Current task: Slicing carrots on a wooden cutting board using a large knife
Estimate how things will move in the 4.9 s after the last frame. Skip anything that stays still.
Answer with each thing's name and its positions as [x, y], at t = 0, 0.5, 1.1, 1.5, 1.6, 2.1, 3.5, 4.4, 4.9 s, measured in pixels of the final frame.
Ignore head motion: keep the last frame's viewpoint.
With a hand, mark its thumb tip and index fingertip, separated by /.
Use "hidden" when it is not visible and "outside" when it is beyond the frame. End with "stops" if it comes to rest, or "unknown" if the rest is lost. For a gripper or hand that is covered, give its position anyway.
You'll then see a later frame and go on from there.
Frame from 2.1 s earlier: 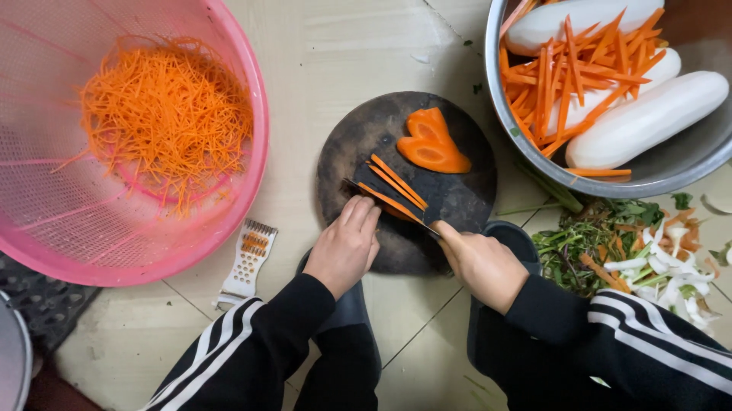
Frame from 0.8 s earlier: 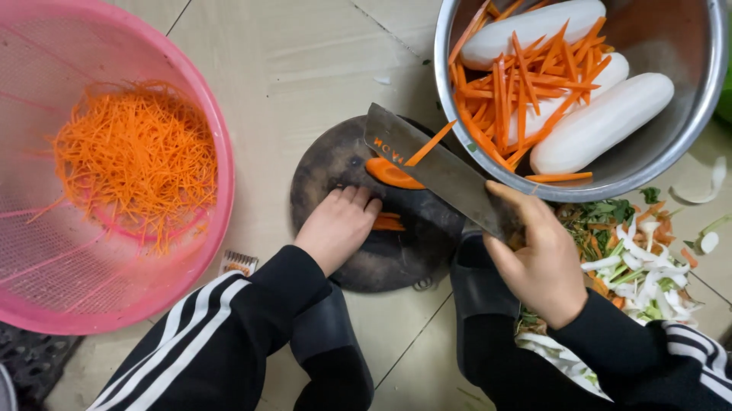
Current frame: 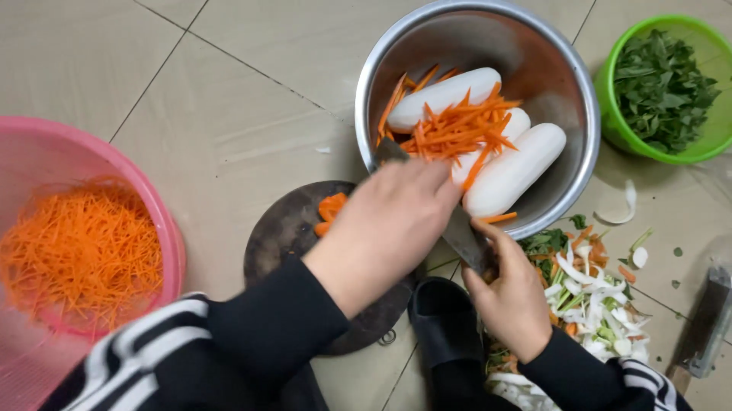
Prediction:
large kitchen knife: [460, 228] [423, 249] [419, 229] [388, 265] [376, 250] [351, 272] [341, 270] [348, 277] [340, 274]
carrot slice: [324, 228] [324, 228] [356, 237] [336, 264] [332, 266] [334, 269] [330, 273] stops
left hand: [436, 198]/[436, 190] [382, 163]/[397, 111] [335, 250]/[336, 230] [316, 285]/[321, 263] [320, 291]/[326, 267] [323, 289]/[327, 273] [317, 285]/[323, 272] [315, 297]/[318, 277] [313, 297]/[317, 276]
right hand: [472, 275]/[478, 224] [451, 300]/[452, 251] [446, 287]/[445, 250] [417, 295]/[412, 274] [414, 289]/[406, 270] [403, 293]/[385, 274] [400, 291]/[379, 274] [401, 297]/[384, 283] [392, 292]/[377, 279]

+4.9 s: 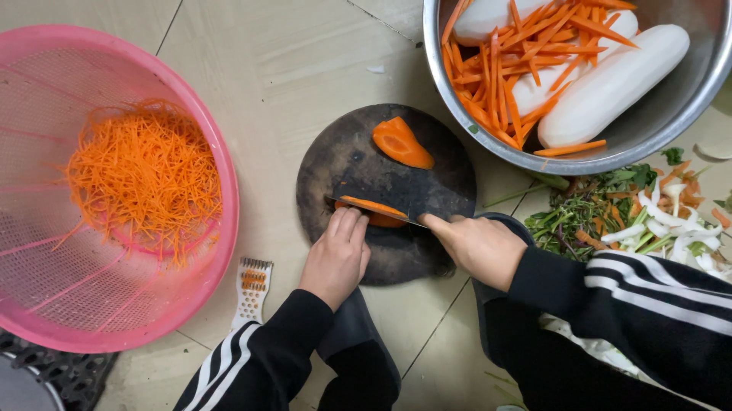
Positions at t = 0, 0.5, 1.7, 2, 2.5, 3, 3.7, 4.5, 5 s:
large kitchen knife: [387, 213] [387, 210] [391, 219] [388, 218] [391, 218] [397, 224] [390, 210] [488, 162] [526, 145]
carrot slice: [375, 212] [376, 210] [377, 214] [375, 214] [376, 215] [377, 215] [373, 219] [389, 211] [512, 67]
left hand: [360, 235]/[365, 214] [361, 239]/[367, 212] [361, 242]/[365, 217] [362, 243]/[365, 216] [360, 244]/[366, 216] [358, 246]/[365, 218] [358, 245]/[365, 215] [371, 215]/[372, 201] [492, 132]/[498, 63]
right hand: [443, 235]/[426, 220] [440, 228]/[431, 218] [448, 238]/[432, 226] [440, 234]/[426, 221] [436, 236]/[427, 222] [447, 242]/[431, 228] [436, 236]/[429, 221] [508, 217]/[519, 163] [520, 216]/[541, 165]

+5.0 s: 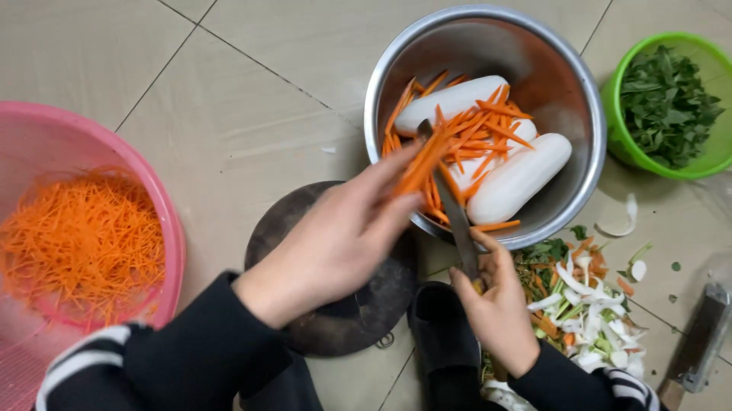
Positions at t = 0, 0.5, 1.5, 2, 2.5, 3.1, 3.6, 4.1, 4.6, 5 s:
large kitchen knife: [455, 215] [453, 205] [431, 209] [395, 233] [343, 274] [342, 269] [335, 258] [324, 262] [341, 273] [340, 277]
carrot slice: [423, 162] [453, 167] hidden hidden hidden hidden hidden hidden hidden hidden
carrot slice: [400, 223] [400, 223] [352, 228] [315, 269] [310, 271] [313, 273] [286, 274] [286, 274] [317, 265] [316, 267]
left hand: [409, 213]/[414, 158] [429, 228]/[436, 200] [335, 218]/[337, 210] [303, 274]/[308, 261] [304, 287]/[306, 267] [301, 278]/[306, 269] [308, 300]/[319, 278] [287, 381]/[317, 367] [308, 291]/[306, 269] [307, 300]/[300, 273]
right hand: [455, 277]/[469, 231] [459, 282]/[479, 236] [444, 297]/[458, 249] [432, 310]/[418, 269] [388, 305]/[372, 276] [389, 295]/[377, 278] [383, 289]/[371, 270] [373, 295]/[364, 272] [383, 298]/[366, 278] [384, 300]/[370, 282]

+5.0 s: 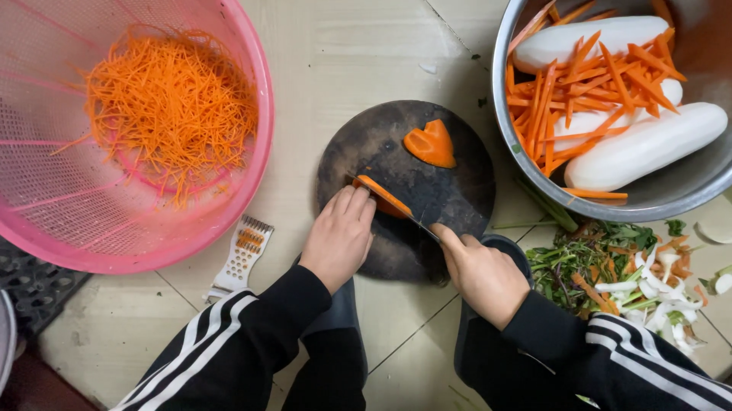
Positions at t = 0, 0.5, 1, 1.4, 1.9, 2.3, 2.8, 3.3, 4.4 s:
large kitchen knife: [407, 216] [404, 208] [402, 200] [398, 193] [399, 211] [399, 210] [394, 205] [401, 198] [389, 207]
right hand: [450, 250]/[437, 229] [449, 246]/[437, 224] [447, 239]/[434, 217] [443, 233]/[432, 211] [447, 248]/[432, 226] [448, 249]/[434, 227] [440, 242]/[428, 222] [441, 241]/[431, 222] [434, 249]/[422, 226]

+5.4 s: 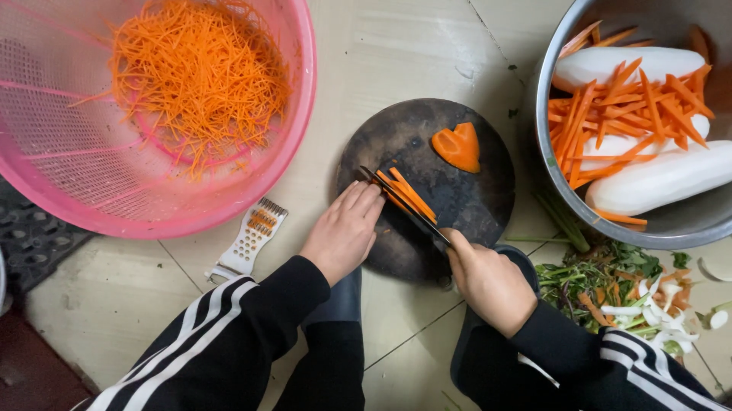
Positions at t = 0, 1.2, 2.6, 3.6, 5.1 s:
large kitchen knife: [409, 211] [482, 202] [544, 222] [487, 200] [432, 194]
carrot slice: [406, 198] [425, 204] [671, 92] hidden hidden
carrot slice: [454, 152] [454, 152] hidden [426, 186] [418, 193]
left hand: [371, 227]/[380, 195] [397, 198]/[411, 173] [589, 134]/[630, 93] [406, 185]/[415, 176] [412, 192]/[404, 190]
right hand: [455, 256]/[441, 230] [515, 264]/[528, 217] [551, 277]/[575, 231] [509, 266]/[510, 237] [462, 246]/[454, 223]

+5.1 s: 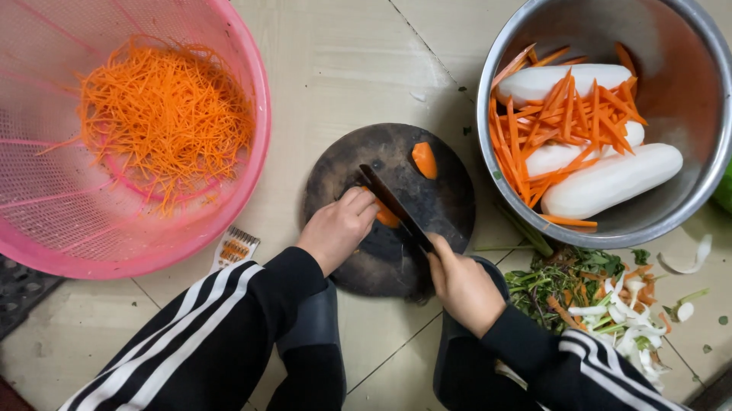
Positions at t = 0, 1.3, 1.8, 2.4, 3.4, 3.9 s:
large kitchen knife: [400, 213] [404, 209] [395, 222] [394, 213] [386, 220] [404, 213]
left hand: [379, 214]/[372, 213] [367, 223]/[378, 205] [359, 232]/[370, 209] [362, 229]/[373, 205] [360, 230]/[369, 209] [359, 217]/[368, 204]

